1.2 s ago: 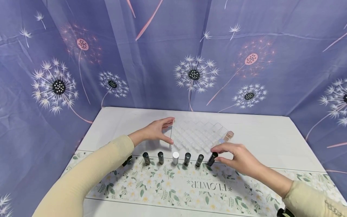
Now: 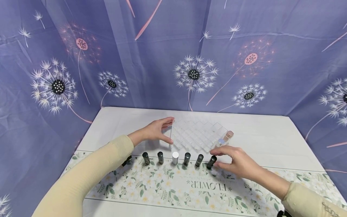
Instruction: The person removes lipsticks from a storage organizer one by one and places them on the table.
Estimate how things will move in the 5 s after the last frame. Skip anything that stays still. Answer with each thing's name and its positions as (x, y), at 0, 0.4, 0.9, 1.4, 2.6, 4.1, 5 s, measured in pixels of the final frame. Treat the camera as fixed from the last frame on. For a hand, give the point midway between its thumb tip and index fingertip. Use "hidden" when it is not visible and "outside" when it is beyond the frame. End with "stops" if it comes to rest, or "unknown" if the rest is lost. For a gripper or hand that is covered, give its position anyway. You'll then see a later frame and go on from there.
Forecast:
right hand: (215, 159) (218, 153) (221, 145) (223, 140) stops

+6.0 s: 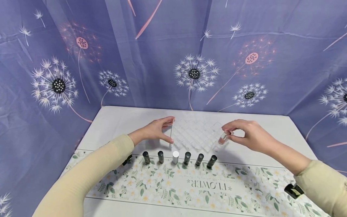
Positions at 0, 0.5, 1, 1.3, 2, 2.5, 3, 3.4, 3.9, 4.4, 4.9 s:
pink lipstick with silver cap: (224, 137) (226, 143) (227, 151) (226, 156) (225, 160) stops
right hand: (227, 133) (229, 139) (230, 148) (229, 153) (227, 158) (226, 159) (225, 160) (226, 161) (229, 152) (233, 140) (235, 132)

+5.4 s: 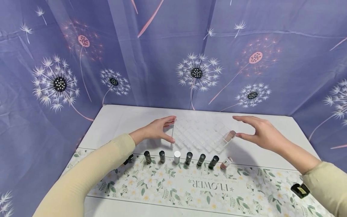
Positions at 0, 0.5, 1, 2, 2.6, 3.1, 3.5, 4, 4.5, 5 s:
rose-gold lipstick: (230, 136) (230, 136) (230, 136) (230, 136) (230, 136) (230, 135) (231, 134) (234, 131) (237, 130) (240, 137)
right hand: (237, 127) (235, 127) (234, 129) (233, 132) (232, 133) (231, 133) (233, 130) (237, 126) (240, 126) (244, 133)

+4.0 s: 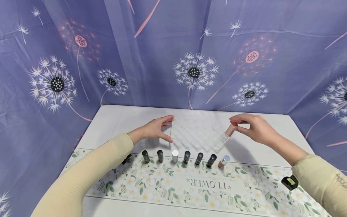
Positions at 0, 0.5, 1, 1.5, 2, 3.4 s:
rose-gold lipstick: (231, 130) (234, 129) (236, 136) (237, 145) (236, 154) (237, 162)
right hand: (234, 124) (237, 124) (241, 131) (242, 141) (241, 150) (241, 160)

